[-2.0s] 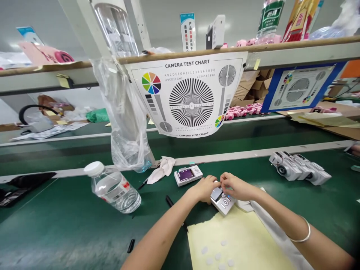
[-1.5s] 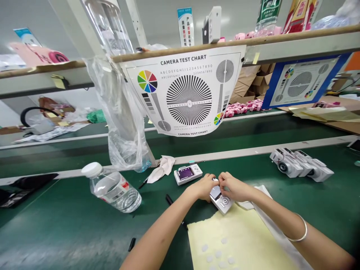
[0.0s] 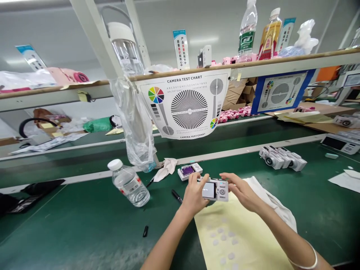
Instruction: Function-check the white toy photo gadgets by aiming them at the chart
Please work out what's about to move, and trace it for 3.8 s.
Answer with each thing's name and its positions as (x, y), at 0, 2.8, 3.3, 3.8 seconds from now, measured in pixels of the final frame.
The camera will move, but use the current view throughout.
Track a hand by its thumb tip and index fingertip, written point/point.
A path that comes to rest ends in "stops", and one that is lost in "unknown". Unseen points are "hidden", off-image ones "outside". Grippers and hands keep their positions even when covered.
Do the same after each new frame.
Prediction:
white toy camera: (214, 190) (191, 63) stops
right hand: (225, 181)/(219, 176) (188, 64)/(190, 50) (185, 133)/(184, 125) (192, 172)/(191, 166)

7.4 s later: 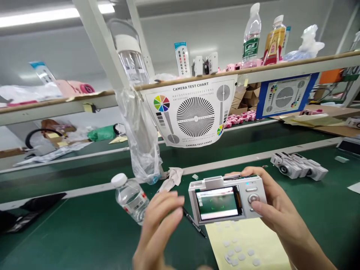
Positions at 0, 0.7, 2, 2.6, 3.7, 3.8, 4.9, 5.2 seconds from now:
white toy camera: (227, 200) (228, 206) (221, 207) (223, 206) (218, 209) stops
left hand: (202, 265)/(178, 217) (214, 228)/(201, 186) (214, 229)/(198, 190) (214, 224)/(193, 192) (216, 236)/(196, 183) (212, 234)/(192, 185) (215, 235)/(191, 190) (215, 236)/(187, 189)
right hand: (251, 198)/(242, 176) (245, 192)/(233, 180) (239, 198)/(232, 184) (247, 183)/(234, 181) (231, 205)/(223, 183) (228, 207)/(224, 183) (236, 197)/(230, 183) (228, 211)/(226, 183)

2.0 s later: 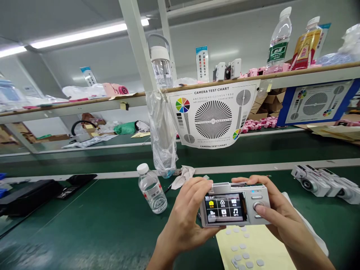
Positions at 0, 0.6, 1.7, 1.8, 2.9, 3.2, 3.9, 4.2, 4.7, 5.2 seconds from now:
left hand: (226, 224)/(214, 185) (226, 219)/(210, 186) (228, 230)/(213, 179) (224, 226)/(209, 179) (227, 229)/(209, 182) (227, 230)/(206, 181) (233, 231)/(215, 186) (233, 232)/(212, 186) (224, 230)/(198, 177) (228, 232)/(203, 183)
right hand: (254, 199)/(247, 185) (264, 186)/(250, 183) (245, 204)/(238, 183) (242, 205)/(239, 184) (250, 198)/(245, 185) (242, 210)/(240, 184) (249, 198)/(246, 184) (250, 200)/(246, 185) (258, 211)/(240, 182) (251, 205)/(244, 184)

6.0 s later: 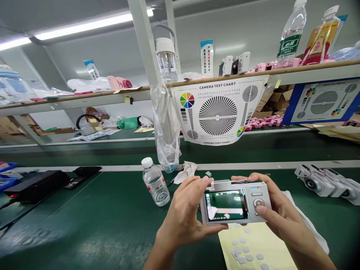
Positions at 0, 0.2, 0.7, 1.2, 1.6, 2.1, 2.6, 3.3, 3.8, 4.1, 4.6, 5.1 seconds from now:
left hand: (234, 229)/(210, 177) (234, 229)/(211, 177) (234, 229)/(210, 177) (233, 229)/(210, 180) (238, 227)/(217, 180) (237, 226)/(216, 178) (236, 226)/(215, 178) (239, 229)/(218, 179) (240, 227)/(224, 181) (241, 229)/(223, 182) stops
right hand: (256, 200)/(248, 180) (255, 201)/(247, 181) (256, 202)/(247, 182) (257, 202)/(247, 183) (258, 193)/(250, 183) (255, 192)/(249, 180) (258, 192)/(249, 182) (256, 194)/(246, 180) (254, 189)/(248, 181) stops

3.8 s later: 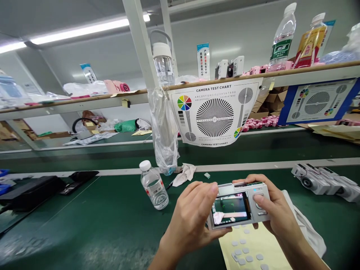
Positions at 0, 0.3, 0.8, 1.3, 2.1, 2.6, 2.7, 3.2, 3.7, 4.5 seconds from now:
white toy camera: (239, 205) (240, 206) (240, 206) (240, 207) (236, 205) (237, 205) (237, 204) (237, 205) (237, 206) (244, 223)
left hand: (238, 227)/(221, 182) (239, 230)/(220, 183) (240, 230)/(220, 183) (239, 230)/(218, 182) (232, 225)/(210, 176) (234, 228)/(211, 176) (234, 228)/(211, 177) (234, 230)/(211, 177) (234, 229)/(212, 177) (227, 245)/(237, 187)
right hand: (251, 189)/(246, 182) (250, 190)/(246, 183) (251, 191)/(246, 184) (251, 191)/(246, 185) (253, 188)/(243, 181) (254, 188)/(243, 181) (253, 188)/(242, 181) (255, 189)/(243, 181) (254, 189)/(244, 181) (246, 204)/(238, 194)

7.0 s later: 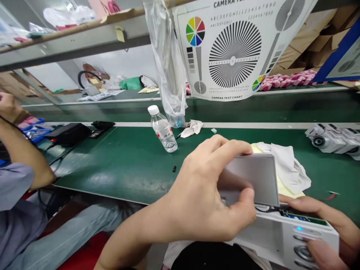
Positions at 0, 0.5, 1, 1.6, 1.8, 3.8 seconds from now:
white toy camera: (278, 236) (273, 235) (268, 225) (263, 216) (265, 217) (308, 180)
left hand: (246, 187)/(256, 159) (248, 187)/(251, 160) (256, 229)/(245, 161) (223, 257)/(210, 161) (234, 263)/(220, 176) unknown

